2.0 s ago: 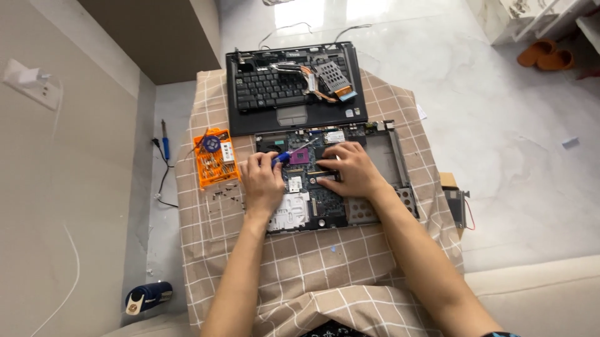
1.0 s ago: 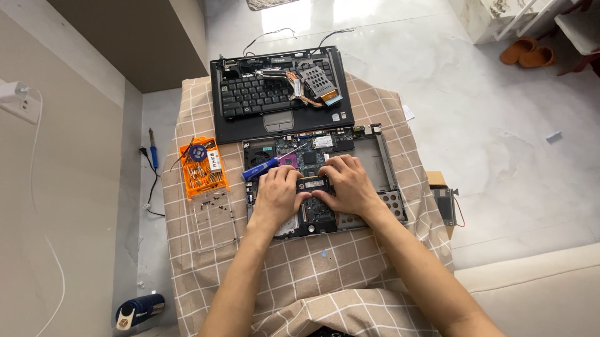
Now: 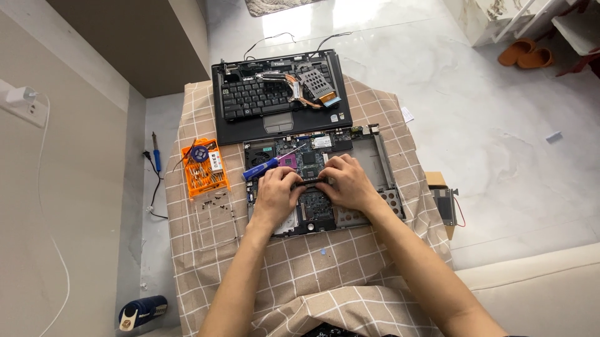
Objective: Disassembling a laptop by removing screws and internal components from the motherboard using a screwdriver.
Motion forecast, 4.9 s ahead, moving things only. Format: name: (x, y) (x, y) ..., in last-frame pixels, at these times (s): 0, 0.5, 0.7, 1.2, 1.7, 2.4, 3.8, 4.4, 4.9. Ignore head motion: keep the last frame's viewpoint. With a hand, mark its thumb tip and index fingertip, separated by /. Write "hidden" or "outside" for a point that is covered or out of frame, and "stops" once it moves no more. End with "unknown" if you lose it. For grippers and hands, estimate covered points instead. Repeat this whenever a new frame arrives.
blue-handled screwdriver: (271, 164) (271, 164) (271, 164) (271, 164) (271, 164) (271, 164) (257, 161) (232, 176) (227, 175)
RAM memory stick: (310, 182) (289, 160) (298, 170) (300, 174) (307, 183) (248, 134) (204, 133) stops
left hand: (304, 190)/(299, 184) (282, 170)/(284, 169) (289, 174)/(292, 172) (293, 180)/(295, 174) (299, 186)/(301, 185) (238, 132)/(238, 128) (261, 167)/(256, 158) (242, 179)/(240, 174) (237, 180)/(235, 175)
right hand: (319, 186)/(322, 179) (311, 197)/(314, 188) (312, 193)/(313, 189) (316, 190)/(323, 186) (319, 183)/(316, 179) (318, 180)/(319, 175) (323, 181)/(319, 175) (324, 181)/(316, 173) (324, 182)/(313, 173)

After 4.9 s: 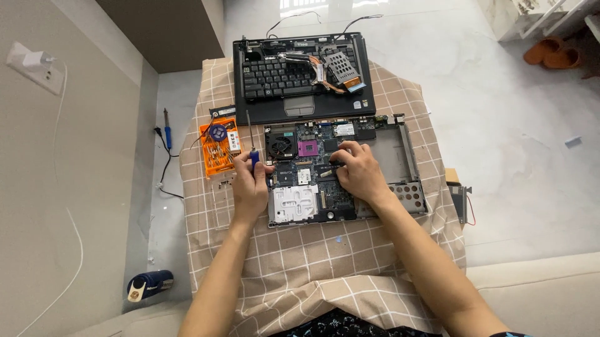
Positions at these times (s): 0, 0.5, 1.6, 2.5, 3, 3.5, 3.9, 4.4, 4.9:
blue-handled screwdriver: (254, 155) (261, 156) (259, 152) (241, 155) (229, 149) (238, 161) (251, 176) (256, 172) (262, 177)
left hand: (260, 162)/(257, 156) (266, 162)/(264, 157) (269, 167)/(260, 158) (257, 157)/(250, 157) (247, 150)/(245, 150) (245, 174)/(248, 162) (254, 191)/(254, 177) (255, 192)/(256, 181) (255, 203)/(259, 185)
right hand: (345, 170)/(333, 160) (347, 166)/(334, 160) (404, 152)/(413, 150) (274, 160)/(273, 156) (276, 159)/(278, 162) (277, 159)/(278, 158) (271, 155)/(279, 158) (271, 157)/(276, 157) (281, 155)/(278, 159)

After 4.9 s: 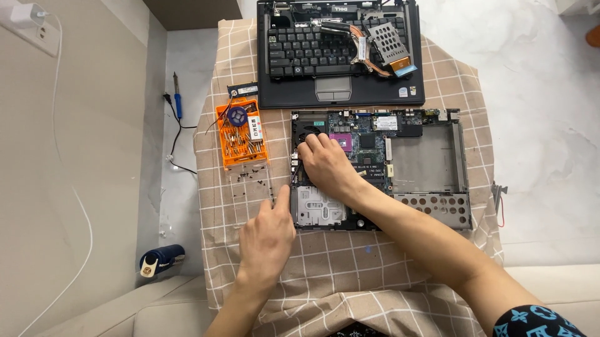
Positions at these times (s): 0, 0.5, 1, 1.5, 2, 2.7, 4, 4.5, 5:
blue-handled screwdriver: (292, 184) (293, 177) (295, 183) (311, 204) (305, 217) (335, 216) (369, 200) (373, 198) (376, 197)
left hand: (280, 210)/(285, 188) (284, 203)/(290, 183) (292, 209)/(290, 186) (298, 230)/(307, 202) (291, 230)/(314, 216) (328, 226)/(349, 221) (346, 207)/(365, 200) (352, 207)/(368, 198) (355, 205)/(370, 196)
right hand: (311, 152)/(307, 155) (306, 158)/(307, 156) (307, 154)/(314, 158) (307, 154)/(306, 151) (300, 151)/(303, 154) (295, 155)/(299, 150) (308, 154)/(301, 154) (325, 161)/(317, 156) (312, 156)/(308, 144)

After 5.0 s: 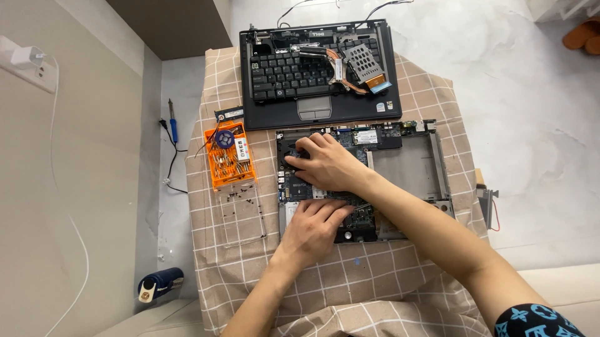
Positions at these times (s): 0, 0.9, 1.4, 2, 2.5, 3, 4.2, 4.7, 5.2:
blue-handled screwdriver: (356, 209) (356, 208) (356, 208) (343, 208) (346, 196) (347, 198) stops
left hand: (336, 218)/(351, 209) (330, 218)/(348, 210) (327, 220)/(347, 208) (345, 218)/(349, 192) (353, 204)/(352, 193) (360, 216)/(351, 194) (355, 239)/(357, 199) unknown
right hand: (294, 173)/(290, 162) (284, 166)/(290, 161) (307, 152)/(307, 142) (370, 147)/(373, 133) (381, 138)/(382, 132) (381, 138)/(382, 131) (380, 139)/(382, 132) (379, 135)/(380, 128) (381, 134)/(382, 126)

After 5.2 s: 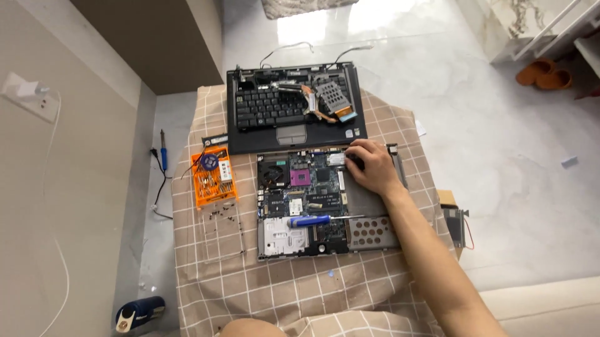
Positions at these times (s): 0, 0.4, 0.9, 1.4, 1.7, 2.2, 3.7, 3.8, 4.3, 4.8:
blue-handled screwdriver: (320, 220) (320, 220) (320, 220) (320, 220) (320, 220) (320, 220) (305, 212) (304, 211) (300, 209) (302, 207)
black plastic bracket: (324, 247) (324, 247) (324, 247) (324, 247) (324, 247) (324, 247) (320, 249) (317, 248) (314, 215) (312, 220)
right hand: (344, 161)/(343, 154) (379, 179)/(386, 155) (389, 182)/(382, 158) (361, 198)/(364, 178) (326, 274)/(323, 248) (329, 261)/(325, 243) (333, 262)/(330, 245) (327, 257)/(325, 244) (327, 212)/(323, 214) (317, 232)/(315, 222)

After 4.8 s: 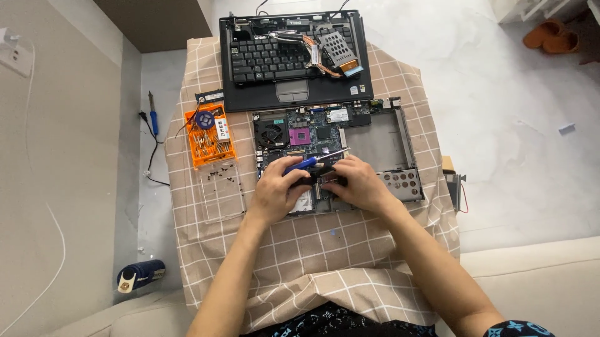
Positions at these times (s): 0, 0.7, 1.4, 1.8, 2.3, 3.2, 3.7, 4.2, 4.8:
RAM memory stick: (210, 96) (210, 96) (210, 96) (210, 96) (210, 96) (201, 84) (287, 22) (285, 30) (399, 58)
black plastic bracket: (319, 174) (319, 176) (318, 176) (317, 172) (328, 164) (384, 77) stops
thin black cable: (193, 117) (193, 117) (193, 117) (193, 117) (193, 117) (186, 109) (275, 63) (308, 87) (392, 78)
left hand: (311, 186)/(308, 178) (316, 190)/(313, 179) (314, 190)/(311, 178) (310, 186)/(310, 177) (318, 164)/(330, 154) (194, 93)/(192, 85) (272, 35)/(272, 19) (281, 47)/(279, 41) (371, 114)/(366, 96)
right hand: (325, 185)/(323, 175) (323, 184)/(329, 184) (327, 179)/(327, 173) (324, 184)/(326, 182) (340, 170)/(339, 151) (411, 66)/(414, 59) (324, 62)/(326, 35) (327, 101)/(322, 95) (402, 75)/(398, 74)

